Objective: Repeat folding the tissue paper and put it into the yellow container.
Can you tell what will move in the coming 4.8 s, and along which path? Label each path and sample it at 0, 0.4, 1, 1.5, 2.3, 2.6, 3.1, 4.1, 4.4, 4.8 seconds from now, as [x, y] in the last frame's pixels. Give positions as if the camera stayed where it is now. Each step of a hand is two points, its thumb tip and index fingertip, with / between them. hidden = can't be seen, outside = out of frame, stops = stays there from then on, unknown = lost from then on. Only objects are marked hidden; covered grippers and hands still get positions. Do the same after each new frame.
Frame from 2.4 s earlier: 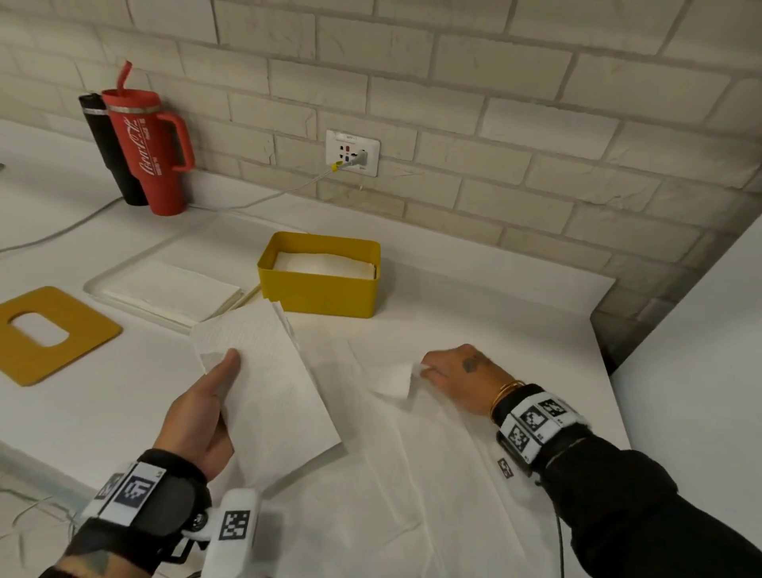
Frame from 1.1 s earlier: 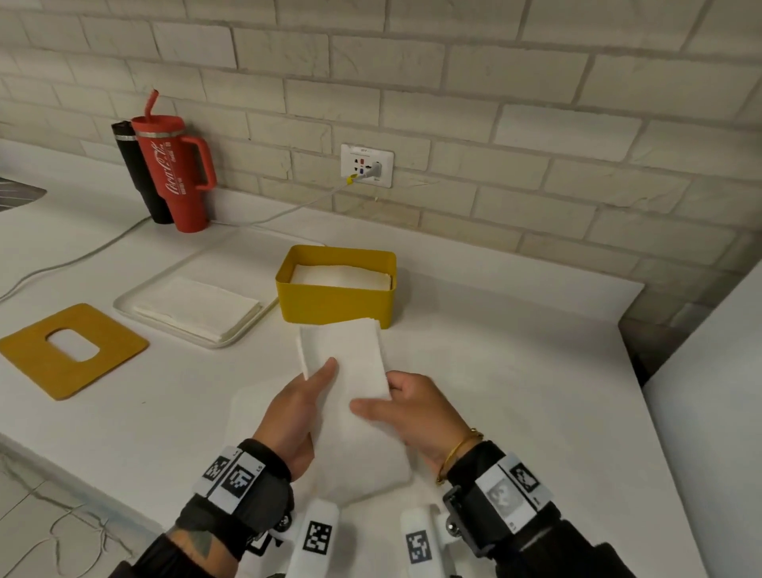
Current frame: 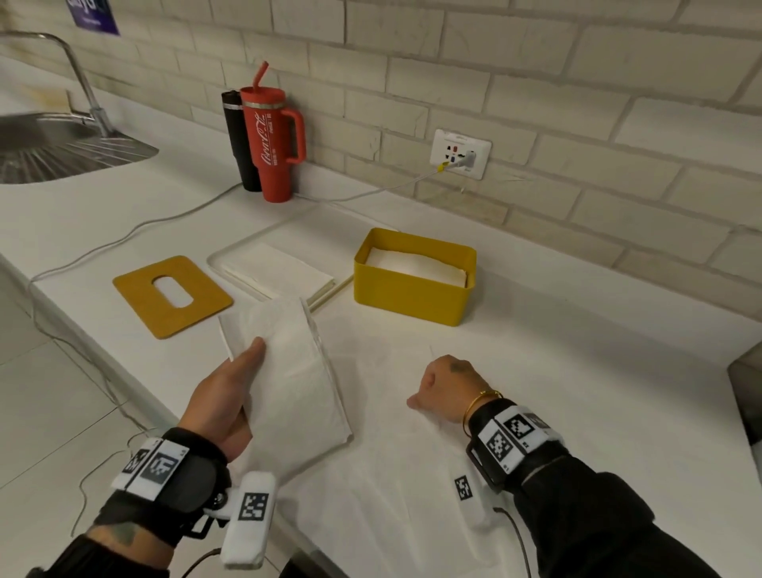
stack of white folded tissues: [289, 384] [292, 381] [372, 395] [382, 379] [361, 341] [356, 364] [330, 360] [325, 288] [332, 261] [418, 257]
white tissue sheet: [393, 387] [374, 379] [382, 292] hidden hidden hidden hidden hidden hidden hidden
left hand: [263, 339]/[280, 346] [262, 337]/[282, 341] [349, 335]/[368, 339] [323, 314]/[370, 322] [364, 332]/[369, 320] [357, 336]/[361, 326] [298, 267]/[321, 272] [303, 271]/[310, 255] [326, 199]/[337, 146] [380, 226]/[381, 204]
right hand: [407, 399]/[426, 389] [377, 393]/[380, 369] [412, 297]/[413, 276] [406, 369]/[402, 372] [382, 358]/[398, 343] [361, 359]/[364, 343] [335, 358]/[334, 344] [313, 302]/[321, 287] [342, 283]/[349, 264] [460, 241]/[476, 230]

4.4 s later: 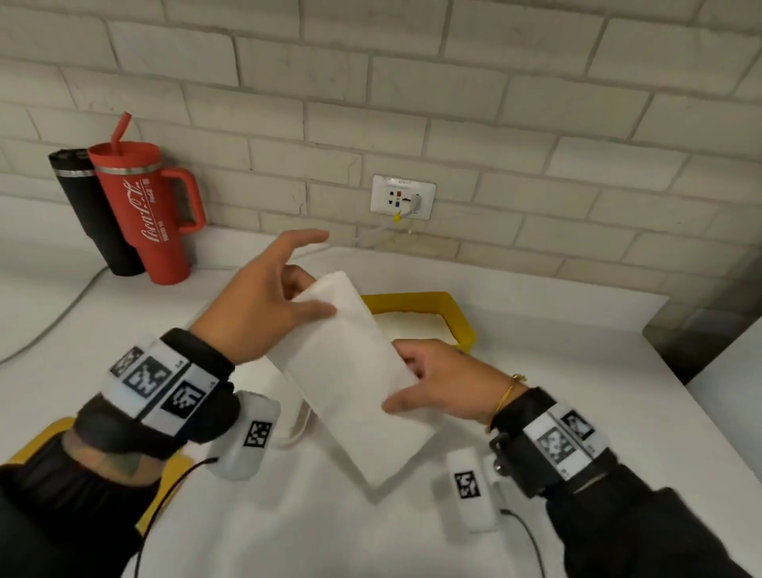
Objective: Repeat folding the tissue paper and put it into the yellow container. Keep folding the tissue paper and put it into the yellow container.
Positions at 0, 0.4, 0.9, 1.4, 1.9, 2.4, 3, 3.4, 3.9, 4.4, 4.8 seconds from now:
stack of white folded tissues: [351, 375] [404, 318] [393, 333] [384, 328] [398, 333] stops
stack of white folded tissues: hidden hidden hidden hidden hidden [413, 495] [405, 523] [419, 533] [426, 530] [421, 521] [419, 523]
white tissue sheet: hidden hidden hidden hidden hidden hidden outside outside outside [642, 552] outside
left hand: [333, 307]/[330, 239] [357, 300]/[346, 272] [355, 311]/[353, 272] [346, 348]/[339, 341] [395, 494]/[393, 454] [423, 496]/[417, 479] [399, 479]/[414, 478] [414, 486]/[429, 486] [417, 482]/[429, 481] stops
right hand: [382, 403]/[373, 372] [447, 295]/[455, 278] [431, 308]/[434, 293] [414, 325]/[412, 333] [463, 460]/[481, 448] [466, 437]/[470, 440] outside/[597, 575] outside/[628, 547] [642, 521]/[652, 540] [668, 552]/[671, 530] [665, 555]/[672, 529]

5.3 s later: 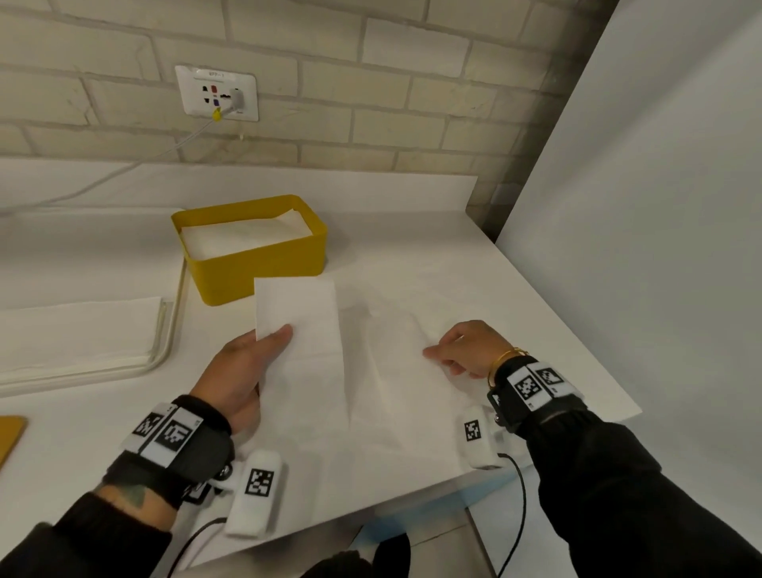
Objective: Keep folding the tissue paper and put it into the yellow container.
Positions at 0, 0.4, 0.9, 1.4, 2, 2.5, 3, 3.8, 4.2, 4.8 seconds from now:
stack of white folded tissues: [301, 358] [307, 359] [311, 353] [304, 356] [314, 334] [322, 341] [294, 346] [262, 347] [266, 330] [277, 343]
white tissue sheet: [405, 364] [414, 342] hidden hidden hidden hidden hidden hidden hidden hidden
white tissue sheet: hidden hidden hidden hidden hidden [430, 334] [427, 326] [387, 331] [362, 269] [276, 278]
left hand: [290, 326]/[303, 325] [294, 333]/[307, 328] [273, 318]/[303, 319] [257, 303]/[300, 311] [303, 295]/[318, 281] [306, 305]/[319, 290] [276, 309]/[287, 293] [243, 311]/[256, 298] [238, 286]/[257, 282] [256, 298]/[276, 290]
right hand: [424, 353]/[440, 353] [429, 331]/[436, 324] [334, 324]/[329, 324] [329, 326]/[323, 326] [323, 365]/[324, 351] [463, 335]/[499, 345] [458, 322]/[467, 318] [415, 299]/[415, 302] [385, 210]/[385, 213] [280, 294]/[308, 256]

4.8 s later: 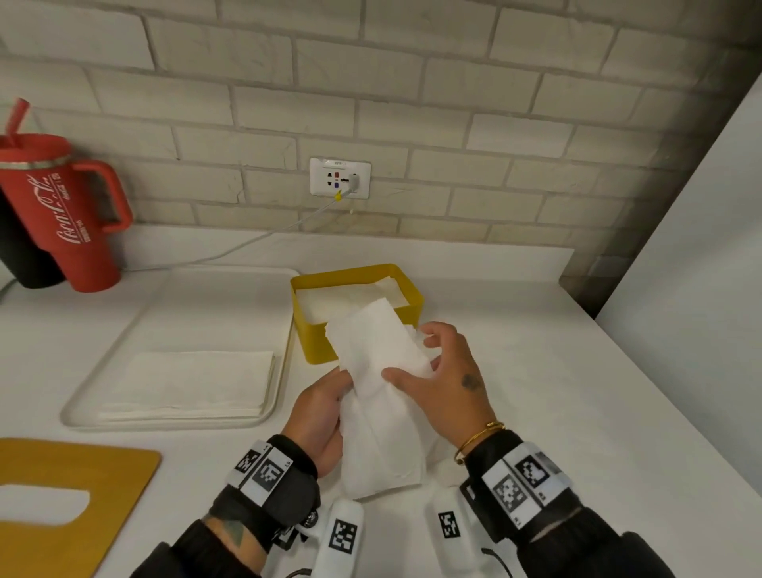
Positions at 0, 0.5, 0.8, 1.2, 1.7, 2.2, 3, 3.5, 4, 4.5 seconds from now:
stack of white folded tissues: [379, 417] [354, 380] [369, 394] [380, 397] [354, 375] [382, 380] [371, 369] [353, 390] [349, 422] [405, 437]
white tissue sheet: [383, 352] [432, 309] [387, 330] [400, 376] [426, 356] hidden hidden hidden hidden hidden
white tissue sheet: hidden hidden hidden hidden hidden hidden hidden [512, 398] [493, 410] [509, 384]
left hand: [365, 371]/[379, 361] [337, 343]/[353, 335] [364, 351]/[383, 346] [373, 372]/[380, 352] [336, 337]/[348, 325] [338, 329]/[372, 333] [348, 325]/[371, 326] [350, 358]/[355, 340] [344, 394]/[347, 370] [389, 403]/[389, 384]
right hand: [387, 368]/[414, 332] [444, 332]/[458, 340] [368, 378]/[371, 370] [413, 339]/[406, 357] [437, 338]/[433, 327] [402, 340]/[394, 345] [380, 354]/[392, 343] [357, 448]/[355, 431] [512, 419]/[490, 398] [522, 374]/[531, 389]

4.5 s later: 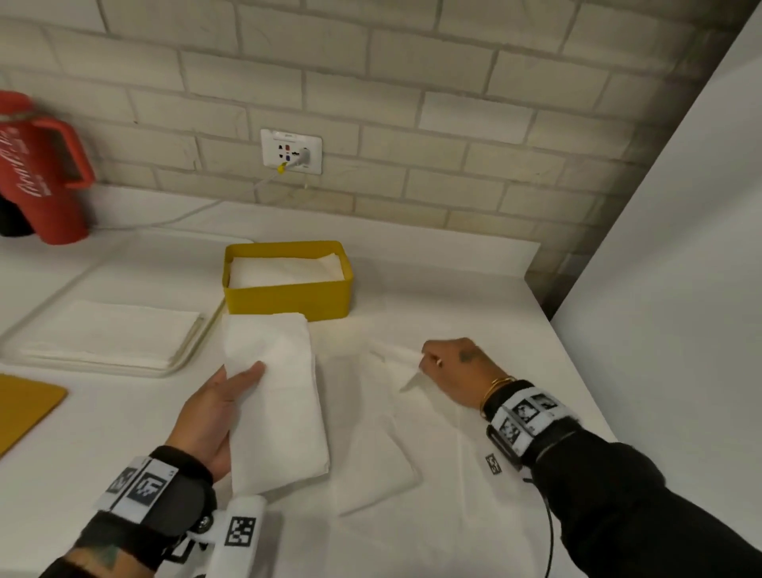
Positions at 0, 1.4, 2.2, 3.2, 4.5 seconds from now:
stack of white folded tissues: [276, 400] [364, 381] [373, 382] [346, 392] [258, 444]
left hand: [263, 366]/[272, 349] [310, 326]/[344, 328] [358, 344]/[369, 343] [308, 330]/[325, 329] [237, 412]/[243, 392]
right hand: [423, 357]/[429, 373] [376, 336]/[369, 336] [383, 318]/[379, 322] [353, 404]/[346, 394] [365, 462]/[401, 439]

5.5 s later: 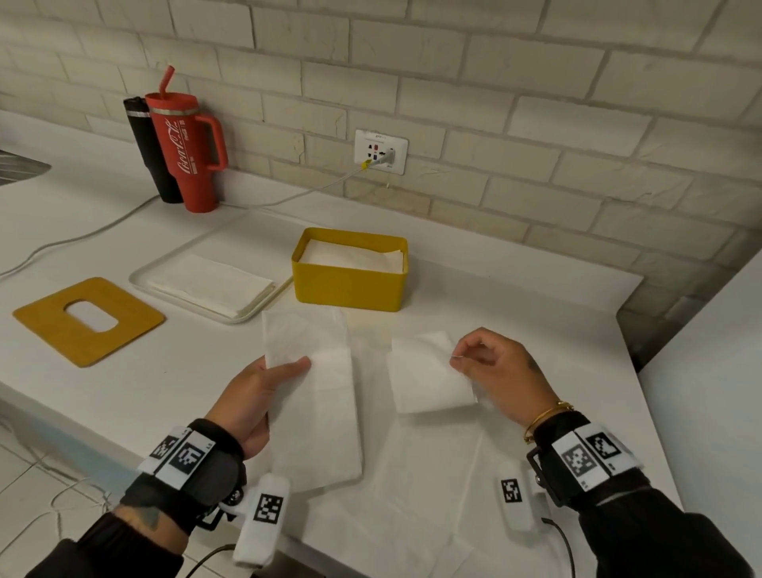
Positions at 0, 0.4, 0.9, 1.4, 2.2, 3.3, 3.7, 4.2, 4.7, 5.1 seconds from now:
stack of white folded tissues: [314, 399] [325, 389] [363, 390] [386, 389] [379, 392] [355, 374] [352, 387] [348, 357] [331, 385] [341, 395]
white tissue sheet: [429, 374] [438, 351] [417, 376] [413, 378] [391, 398] hidden hidden hidden hidden hidden
left hand: [309, 363]/[319, 356] [323, 352]/[332, 345] [356, 324]/[374, 334] [386, 357]/[392, 350] [333, 318]/[374, 324] [333, 316]/[355, 326] [356, 364]/[361, 344] [368, 382]/[365, 346] [329, 352]/[339, 352] [336, 361]/[346, 356]
right hand: [450, 361]/[456, 361] [461, 330]/[469, 327] [429, 325]/[438, 320] [426, 335]/[445, 327] [399, 338]/[391, 347] [393, 340]/[387, 347] [370, 304]/[385, 335] [370, 300]/[369, 308] [518, 404]/[531, 402] [469, 414]/[480, 382]

